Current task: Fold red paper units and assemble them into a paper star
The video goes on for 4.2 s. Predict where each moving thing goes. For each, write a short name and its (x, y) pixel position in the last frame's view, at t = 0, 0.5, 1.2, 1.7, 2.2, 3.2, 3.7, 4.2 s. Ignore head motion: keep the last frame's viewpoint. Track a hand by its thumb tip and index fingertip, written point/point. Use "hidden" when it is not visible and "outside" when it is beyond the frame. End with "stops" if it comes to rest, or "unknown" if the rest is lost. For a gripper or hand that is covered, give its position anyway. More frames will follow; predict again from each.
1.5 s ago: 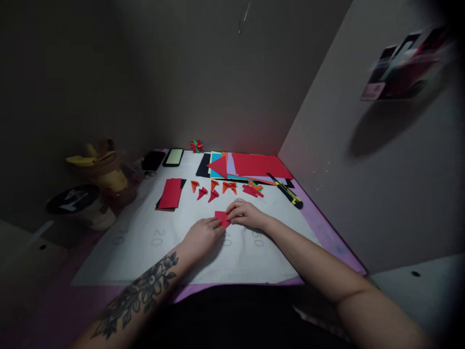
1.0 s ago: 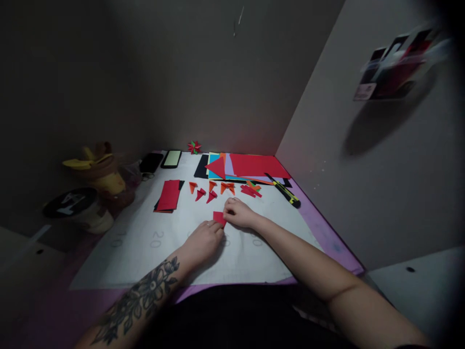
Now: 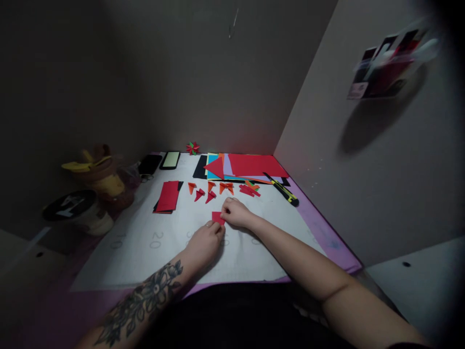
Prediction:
left hand: (220, 237)/(223, 233) (219, 236)/(225, 234) (224, 241)/(227, 242) (213, 244)/(218, 246) unknown
right hand: (223, 214)/(225, 217) (222, 215)/(224, 216) (229, 212)/(222, 212) (228, 228)/(223, 230) (232, 227)/(220, 224) (228, 221)/(226, 223) (225, 213)/(225, 215) (224, 213)/(225, 216)

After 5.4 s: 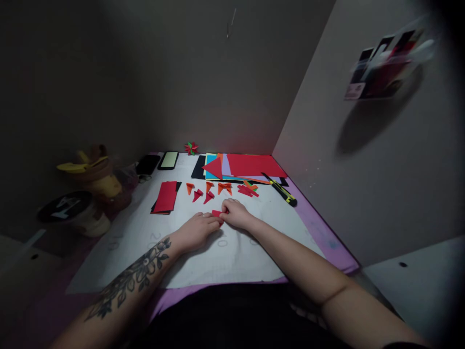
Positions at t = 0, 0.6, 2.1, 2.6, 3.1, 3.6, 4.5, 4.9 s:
left hand: (215, 229)/(221, 230) (213, 245)/(218, 245) (211, 216)/(216, 213) (217, 223)/(218, 223) (215, 216)/(212, 220) stops
right hand: (223, 215)/(224, 213) (222, 214)/(224, 213) (229, 221)/(217, 221) (227, 226)/(217, 228) (230, 227)/(218, 229) (229, 228)/(219, 230) stops

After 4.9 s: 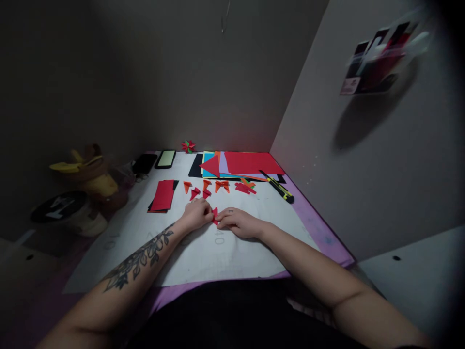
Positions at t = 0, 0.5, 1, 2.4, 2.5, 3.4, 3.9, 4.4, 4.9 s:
small red folded paper: (215, 215) (212, 216) (211, 214) (213, 206) (212, 205) (215, 210) (214, 212) (217, 208) (219, 210)
left hand: (212, 214)/(209, 215) (205, 210)/(205, 209) (211, 215)/(212, 206) (210, 211)/(208, 214) (211, 208)/(207, 212) (219, 211)/(212, 204) (215, 209)/(208, 204) (214, 202)/(214, 206) (218, 212)/(216, 212)

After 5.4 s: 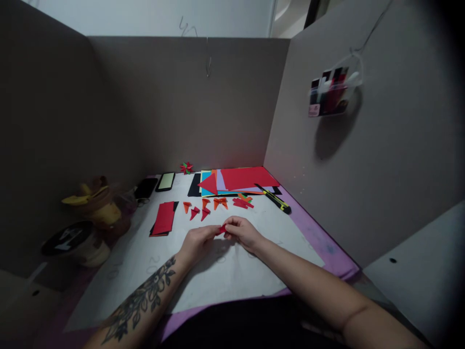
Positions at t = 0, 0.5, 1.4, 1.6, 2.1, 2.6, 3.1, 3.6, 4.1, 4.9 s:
left hand: (215, 236)/(222, 231) (215, 237)/(222, 235) (222, 230)/(223, 230) (224, 233)/(222, 234) (222, 234)/(219, 237) (223, 235)/(222, 238) (220, 233)/(217, 239) (218, 234)/(216, 225) (219, 233)/(219, 234) (217, 230)/(206, 224)
right hand: (224, 227)/(225, 227) (225, 228)/(225, 226) (225, 229)/(226, 230) (224, 232)/(225, 233) (222, 232)/(223, 234) (223, 233)/(222, 235) (224, 231)/(229, 221) (226, 229)/(230, 218) (222, 231)/(226, 220) (222, 231)/(229, 223)

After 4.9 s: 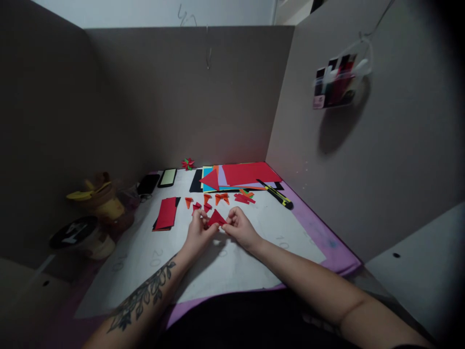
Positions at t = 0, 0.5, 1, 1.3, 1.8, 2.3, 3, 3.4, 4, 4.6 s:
small red folded paper: (216, 219) (216, 220) (211, 216) (215, 218) (217, 223) (219, 228) (217, 222) (219, 223) (218, 223) (215, 225)
left hand: (218, 225)/(207, 219) (219, 224)/(206, 218) (213, 219)/(202, 211) (216, 223)/(212, 215) (219, 230)/(218, 214) (213, 229)/(220, 230) (217, 225)/(218, 232) (218, 225)/(214, 236) (220, 224)/(214, 237) (222, 225)/(223, 228)
right hand: (223, 226)/(230, 218) (224, 227)/(232, 218) (226, 224)/(231, 215) (225, 221)/(226, 221) (228, 222)/(226, 222) (226, 228)/(224, 226) (227, 224)/(225, 224) (227, 223)/(226, 217) stops

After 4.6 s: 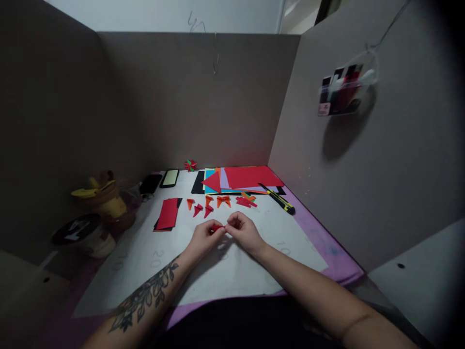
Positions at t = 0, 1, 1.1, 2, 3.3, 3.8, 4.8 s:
left hand: (224, 228)/(225, 230) (224, 231)/(223, 231) (224, 231)/(223, 231) (222, 228)/(222, 230) (217, 225)/(212, 220) (220, 224)/(215, 214) (221, 228)/(215, 220)
right hand: (226, 226)/(229, 222) (225, 229)/(227, 229) (225, 229)/(227, 230) (227, 228)/(228, 233) (228, 223)/(229, 227) (228, 226)/(229, 232) (226, 228)/(227, 232)

